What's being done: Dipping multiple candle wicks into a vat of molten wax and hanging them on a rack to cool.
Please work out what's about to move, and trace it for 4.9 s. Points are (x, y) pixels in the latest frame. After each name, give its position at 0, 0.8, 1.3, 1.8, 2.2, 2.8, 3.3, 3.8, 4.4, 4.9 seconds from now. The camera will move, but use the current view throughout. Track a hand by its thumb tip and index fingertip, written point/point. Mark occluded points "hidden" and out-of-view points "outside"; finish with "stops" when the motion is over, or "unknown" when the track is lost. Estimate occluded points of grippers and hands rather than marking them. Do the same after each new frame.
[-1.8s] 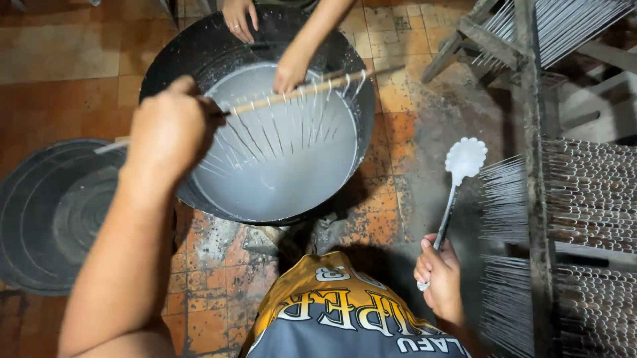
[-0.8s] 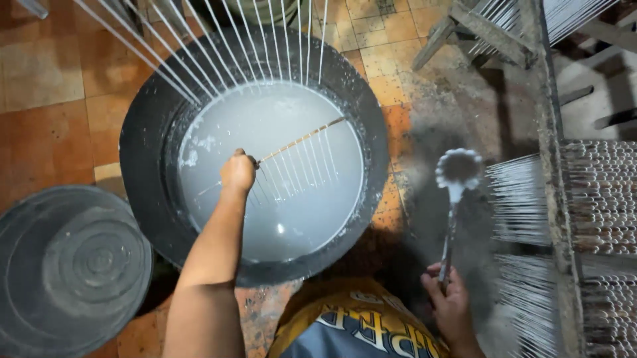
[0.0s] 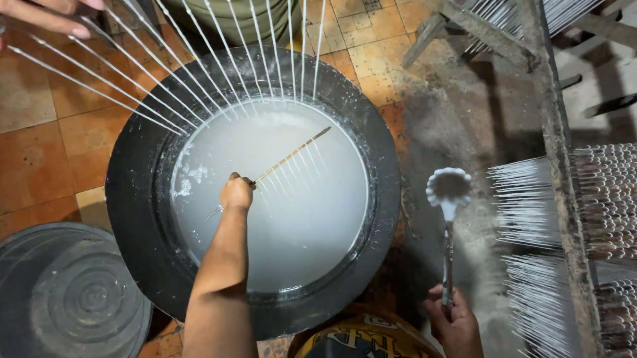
wooden rod with hanging candle wicks: (269, 173) (269, 173) (260, 181) (237, 198) (246, 234) (230, 316) (215, 317) (264, 231) (267, 196) (264, 179)
wax-coated scalloped metal ladle: (449, 231) (452, 232) (463, 226) (503, 232) outside outside (603, 134) (598, 190) (438, 240) (407, 228)
left hand: (253, 187)/(253, 187) (253, 186)/(253, 187) (242, 194)/(231, 197) (182, 221)/(175, 241) (169, 281)/(178, 281) (182, 317)/(160, 349) (161, 315)/(139, 348) (209, 265)/(200, 265) (253, 210)/(247, 209) (247, 194)/(248, 193)
right hand: (427, 302)/(431, 295) (430, 300)/(432, 295) (441, 297)/(444, 289) (470, 304)/(484, 269) (504, 259)/(516, 242) (504, 198)/(500, 192) (480, 204)/(480, 196) (494, 275)/(494, 260) (426, 313)/(422, 300) (399, 300)/(394, 286)

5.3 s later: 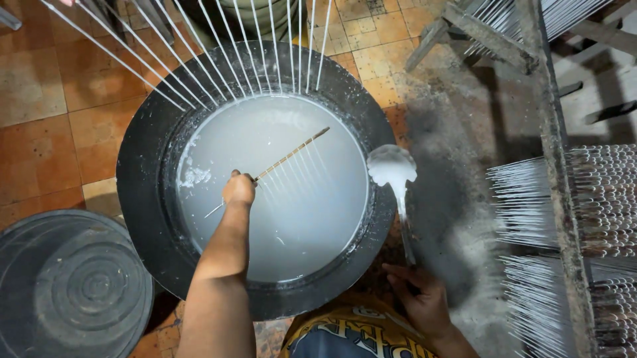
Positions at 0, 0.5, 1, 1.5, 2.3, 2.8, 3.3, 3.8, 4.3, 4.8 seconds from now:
wooden rod with hanging candle wicks: (268, 171) (266, 172) (248, 175) (252, 175) (262, 214) (261, 221) (271, 223) (276, 233) (277, 224) (290, 221)
wax-coated scalloped metal ladle: (401, 211) (414, 214) (451, 220) (564, 162) (601, 33) (602, 30) (609, 27) (621, 26) (628, 9) (634, 15)
left hand: (256, 183)/(252, 183) (253, 185)/(250, 185) (216, 192)/(209, 198) (177, 211)/(167, 220) (179, 262)/(176, 254) (205, 280)/(200, 272) (162, 300)/(144, 288) (142, 324)/(113, 316) (83, 346)/(63, 329) (147, 326)/(117, 306)
right hand: (391, 279)/(386, 266) (404, 283)/(396, 272) (432, 296)/(425, 280) (511, 224)/(490, 197) (526, 100)/(505, 148) (526, 97)/(502, 145) (533, 95)/(509, 144) (544, 95)/(518, 142) (549, 86)/(521, 132) (560, 87)/(531, 134)

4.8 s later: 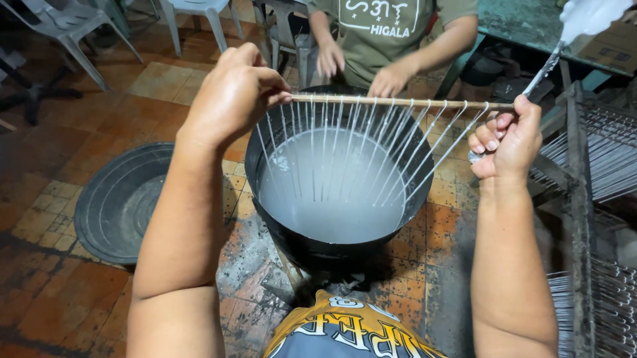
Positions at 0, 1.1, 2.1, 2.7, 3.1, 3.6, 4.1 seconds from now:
wooden rod with hanging candle wicks: (364, 100) (365, 110) (337, 185) (334, 193) (336, 193) (342, 162) (352, 99)
wax-coated scalloped metal ladle: (549, 64) (537, 83) (476, 216) (449, 228) (452, 232) (469, 234) (488, 243)
left hand: (291, 104)/(286, 91) (319, 105)/(309, 106) (321, 187)/(318, 186) (321, 195)/(318, 196) (323, 196)/(320, 197) (326, 164)/(317, 164) (331, 90)/(321, 94)
right hand: (521, 99)/(505, 125) (515, 107)/(500, 132) (442, 265)/(430, 265) (417, 270)/(407, 274) (418, 274)/(408, 277) (433, 282)/(422, 282) (447, 296)/(435, 297)

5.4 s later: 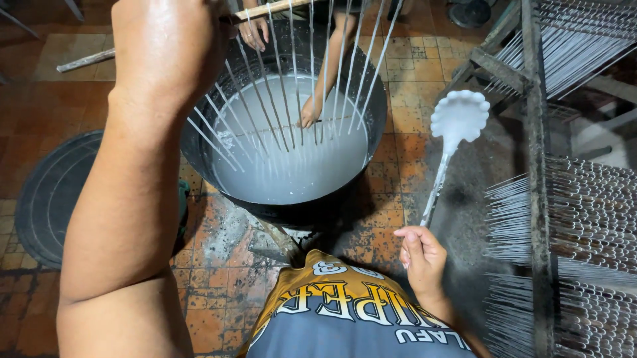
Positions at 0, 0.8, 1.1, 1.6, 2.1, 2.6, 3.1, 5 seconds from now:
wooden rod with hanging candle wicks: (249, 14) (279, 97) (286, 131) (291, 139) (291, 141) (296, 131) (277, 66) (264, 54)
left hand: (207, 15)/(199, 12) (250, 100)/(243, 104) (262, 135)/(260, 138) (277, 142)/(272, 142) (281, 147)/(278, 147) (279, 138)/(276, 140) (248, 67)/(242, 74) (231, 60)/(234, 59)
right hand: (411, 235)/(397, 236) (407, 232)/(394, 238) (404, 228)/(392, 232) (400, 223)/(388, 225) (396, 219)/(385, 222) (397, 218)/(386, 221) (410, 233)/(397, 234) unknown

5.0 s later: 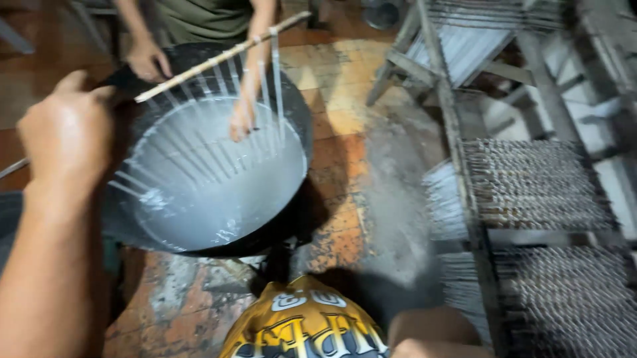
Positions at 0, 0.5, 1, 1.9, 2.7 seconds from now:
wooden rod with hanging candle wicks: (154, 92) (183, 148) (208, 166) (224, 174) (167, 100)
wax-coated scalloped metal ladle: hidden hidden (526, 133) (473, 232) (566, 293)
left hand: (113, 104)/(119, 102) (165, 163)/(165, 156) (197, 173)/(198, 176) (217, 180)/(213, 181) (118, 106)/(115, 104)

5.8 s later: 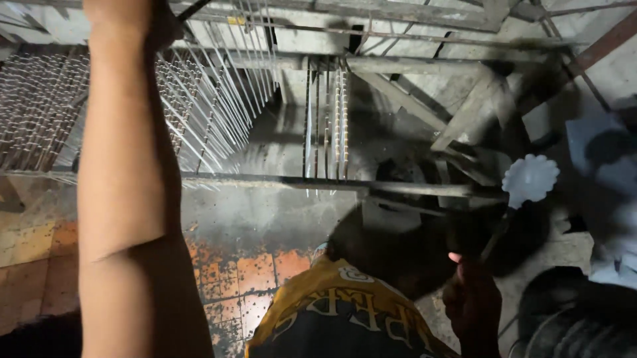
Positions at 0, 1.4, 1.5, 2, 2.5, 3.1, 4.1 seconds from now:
wooden rod with hanging candle wicks: (184, 15) (280, 122) (281, 122) (288, 122) stops
wax-coated scalloped metal ladle: (504, 223) (483, 179) stops
left hand: (114, 4)/(115, 5) (284, 133)/(271, 134) (287, 133)/(274, 133) (294, 132)/(284, 133) (295, 136)/(287, 136) stops
right hand: (468, 269)/(453, 253) (453, 215)/(436, 208) (453, 217)/(438, 210) (455, 222)/(439, 213) (447, 221)/(438, 212) (442, 223)/(437, 214) (450, 221)/(438, 213)

